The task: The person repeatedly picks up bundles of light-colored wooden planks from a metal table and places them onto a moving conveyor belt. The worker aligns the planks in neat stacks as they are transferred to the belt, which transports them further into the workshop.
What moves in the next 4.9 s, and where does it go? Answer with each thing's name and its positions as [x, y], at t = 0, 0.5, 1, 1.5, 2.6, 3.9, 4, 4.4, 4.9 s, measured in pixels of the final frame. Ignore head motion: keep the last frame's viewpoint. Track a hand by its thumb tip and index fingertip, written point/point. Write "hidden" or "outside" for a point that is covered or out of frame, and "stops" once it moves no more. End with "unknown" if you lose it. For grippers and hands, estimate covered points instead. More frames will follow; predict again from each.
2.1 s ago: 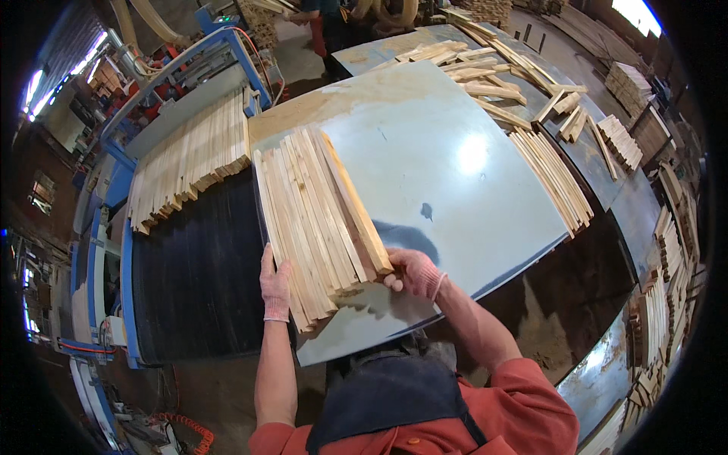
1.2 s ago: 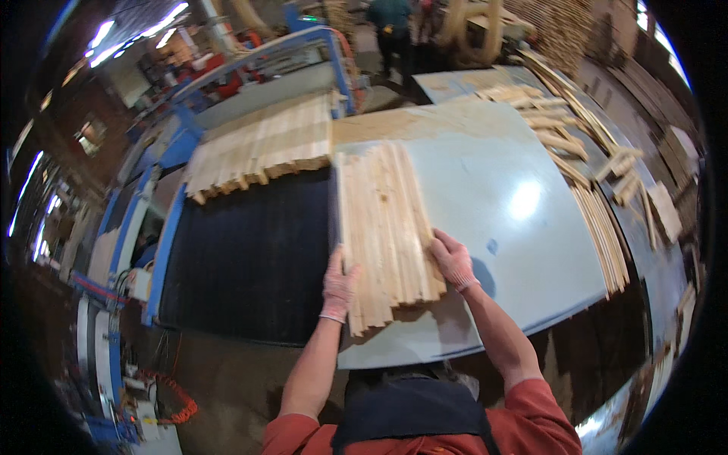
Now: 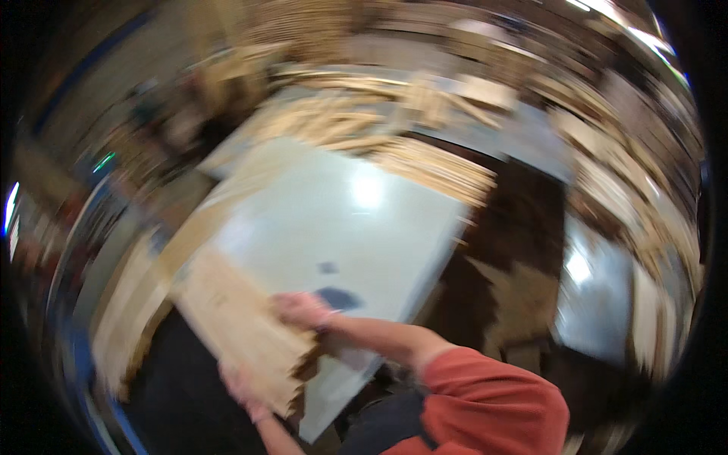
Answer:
small bundle of pale wooden planks: [243, 330] [286, 304] hidden hidden hidden hidden hidden hidden hidden
wide bundle of planks with one protruding: hidden [621, 175] [621, 175] [621, 175] [621, 175] [611, 170] [609, 169] [602, 170] [579, 179]
left hand: [255, 352]/[241, 340] [250, 327]/[248, 322] [434, 343]/[435, 328] [529, 325]/[525, 318] [558, 186]/[552, 186] [596, 163]/[590, 159] [594, 158]/[588, 155] [585, 158]/[579, 153] [556, 176]/[550, 174]
right hand: [299, 299]/[295, 288] [413, 353]/[408, 342] [468, 424]/[470, 422] [529, 387]/[529, 392] [591, 191]/[586, 194] [623, 186]/[622, 196] [619, 183]/[619, 192] [610, 184]/[611, 195] [594, 196]/[600, 210]

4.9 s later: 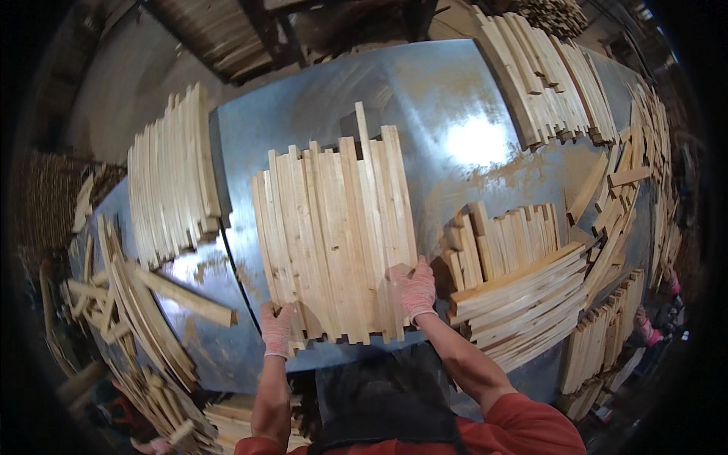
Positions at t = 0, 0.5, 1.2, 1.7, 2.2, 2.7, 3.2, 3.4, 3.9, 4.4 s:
wide bundle of planks with one protruding: [336, 239] [333, 292] [339, 292] [337, 283] [337, 283] [339, 264] [341, 282] [348, 280] [348, 288] [297, 329]
single flat wooden plank: hidden [327, 287] [321, 291] [383, 290] [444, 269] [517, 274] [512, 273] [512, 273] [512, 273] hidden
left hand: [290, 306]/[279, 305] [357, 348]/[332, 321] [370, 351]/[342, 321] [392, 359]/[362, 332] [425, 319]/[415, 285] [511, 282]/[503, 263] [265, 309]/[243, 295] [291, 309]/[268, 294] [298, 322]/[288, 305] [273, 407]/[253, 387]
right hand: [394, 267]/[425, 257] [348, 256]/[346, 226] [313, 231]/[302, 197] [397, 231]/[424, 174] [441, 332]/[440, 310] [404, 351]/[404, 337] [413, 290]/[427, 272] [411, 283]/[422, 260] [404, 289]/[405, 277] [349, 324]/[344, 302]

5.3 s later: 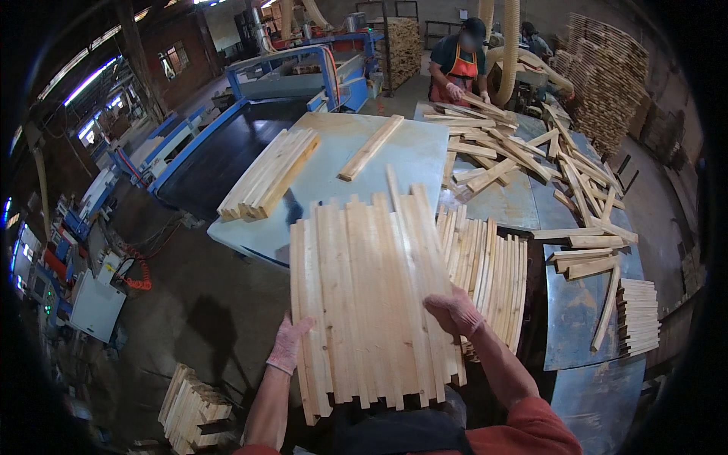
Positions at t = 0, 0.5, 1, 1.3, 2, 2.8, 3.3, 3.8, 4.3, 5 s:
small bundle of pale wooden planks: [271, 173] [271, 173] [271, 173] [271, 173] [278, 177] [213, 161] [204, 153] hidden hidden hidden
wide bundle of planks with one protruding: [370, 301] [310, 250] [302, 205] [323, 207] [319, 203] [213, 165] [203, 151] [212, 141] hidden hidden
left hand: [312, 318]/[307, 304] [263, 274]/[260, 267] [260, 209]/[261, 207] [287, 208]/[290, 207] [263, 179]/[250, 166] [201, 167]/[195, 163] [190, 167]/[185, 166] [236, 140]/[245, 136] [306, 308]/[318, 315] [343, 347]/[337, 343]
right hand: [432, 296]/[430, 292] [358, 238]/[358, 236] [357, 219]/[357, 224] [374, 228]/[380, 227] [365, 216]/[374, 214] [242, 174]/[249, 172] [217, 174]/[236, 178] [211, 190]/[215, 192] [291, 363]/[286, 365] [267, 439]/[265, 437]

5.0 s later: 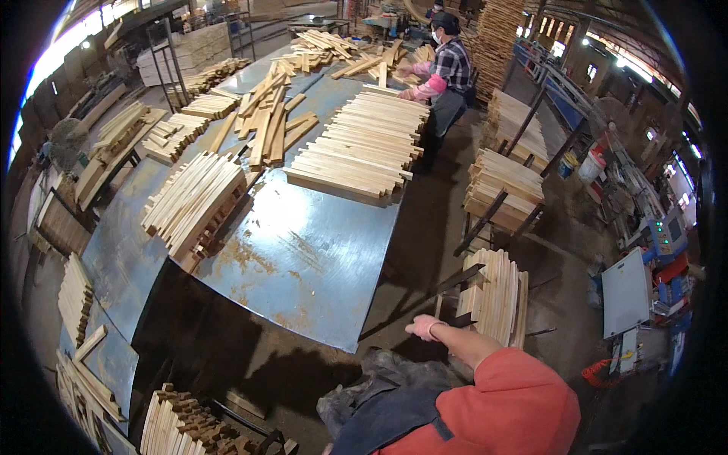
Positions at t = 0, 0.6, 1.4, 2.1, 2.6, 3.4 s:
bundle of narrow pale wooden planks: [348, 166] [348, 166] [359, 162] [347, 169] [349, 171] [308, 219]
left hand: [330, 438]/[334, 444] [303, 275]/[300, 278] [321, 219]/[312, 222] [317, 210]/[306, 212] [333, 207]/[327, 213] [321, 273]/[301, 280]
right hand: [408, 332]/[414, 330] [412, 182]/[423, 171] [409, 163]/[415, 164] [378, 161]/[381, 161] [383, 168]/[382, 172] [340, 181]/[337, 183]

